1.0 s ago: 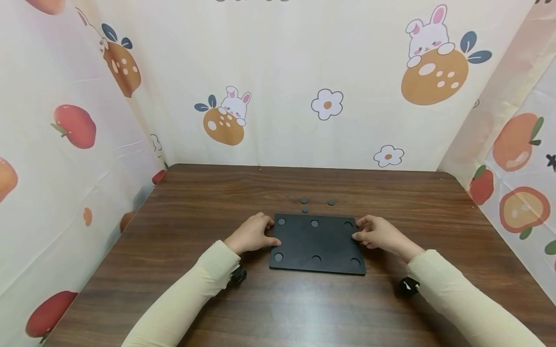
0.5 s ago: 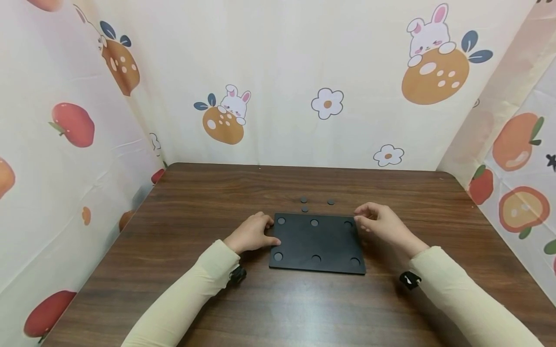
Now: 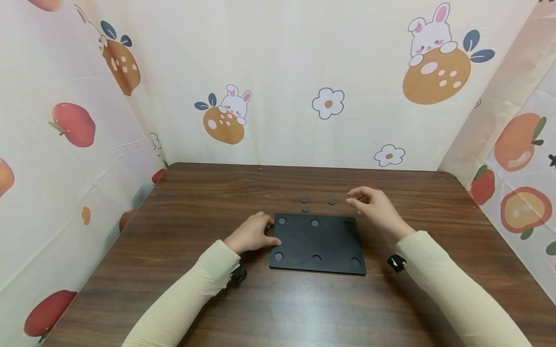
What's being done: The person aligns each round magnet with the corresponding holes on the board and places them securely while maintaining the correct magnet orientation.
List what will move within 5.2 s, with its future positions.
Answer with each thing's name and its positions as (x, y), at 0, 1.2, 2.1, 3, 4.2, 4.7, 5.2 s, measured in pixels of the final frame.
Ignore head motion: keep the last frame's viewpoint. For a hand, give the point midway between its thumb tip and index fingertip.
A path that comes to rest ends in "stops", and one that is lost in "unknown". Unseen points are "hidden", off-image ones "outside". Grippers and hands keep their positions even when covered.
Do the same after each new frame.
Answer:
right hand: (349, 199) (335, 196) (333, 202) (333, 204) (334, 205) (331, 207) (330, 211)

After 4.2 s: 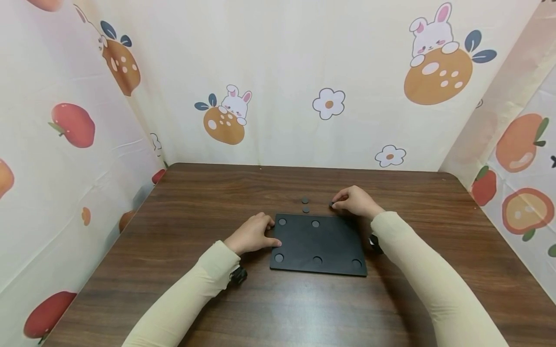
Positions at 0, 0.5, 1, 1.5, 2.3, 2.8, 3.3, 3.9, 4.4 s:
small round dark gray magnet: (332, 204) (329, 207) (328, 211) (328, 216) (325, 233) (321, 248) (318, 257) stops
right hand: (334, 206) (332, 207) (330, 212) (330, 218) (326, 236) (322, 251) (320, 261) (319, 265) (319, 266)

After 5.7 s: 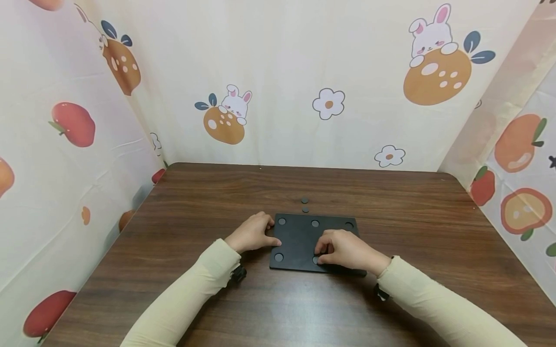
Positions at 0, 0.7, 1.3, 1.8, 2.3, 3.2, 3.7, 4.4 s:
right hand: (317, 261) (320, 225) (316, 203) (311, 194) (310, 193) (305, 203) (305, 209) (305, 211)

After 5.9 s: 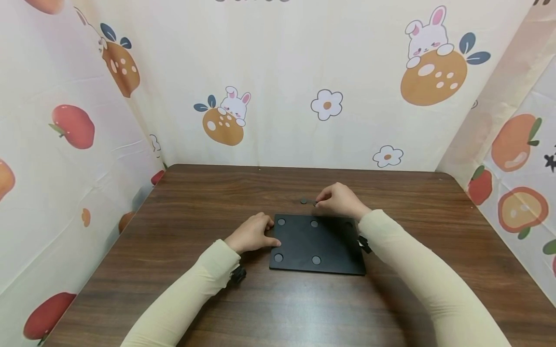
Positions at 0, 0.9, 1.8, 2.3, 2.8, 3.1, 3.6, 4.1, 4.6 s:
small round dark gray magnet: (315, 204) (333, 208) (348, 221) stops
right hand: (317, 205) (336, 210) (350, 223) (350, 226) (350, 227) (350, 226) (344, 214) (336, 202) (325, 194)

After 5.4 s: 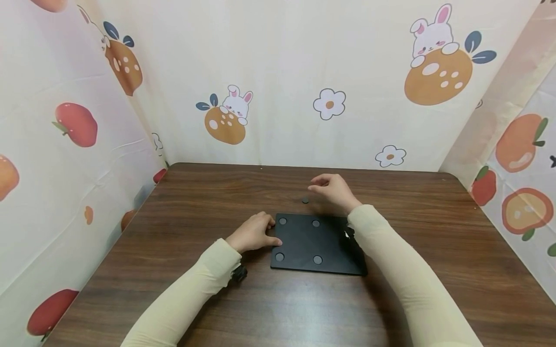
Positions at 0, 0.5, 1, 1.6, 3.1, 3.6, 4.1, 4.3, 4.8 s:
small round dark gray magnet: (305, 200) (305, 200) (305, 201) (305, 201) (306, 201) (311, 201) (318, 204) (323, 206) (334, 214)
right hand: (311, 186) (308, 192) (306, 196) (305, 201) (307, 200) (312, 201) (320, 205) (325, 208) (336, 217)

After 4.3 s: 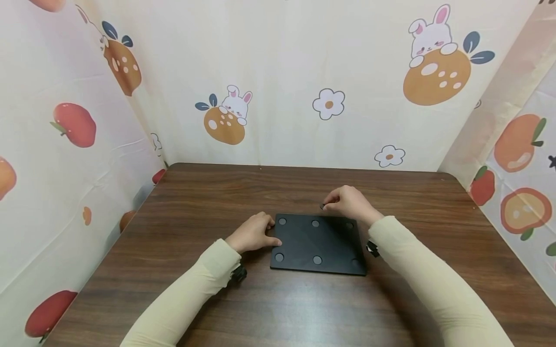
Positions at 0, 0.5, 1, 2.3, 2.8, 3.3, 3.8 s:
small round dark gray magnet: (322, 206) (334, 214) (343, 225) (356, 261) stops
right hand: (325, 208) (336, 217) (345, 228) (358, 264) (359, 265) (358, 266) (357, 258)

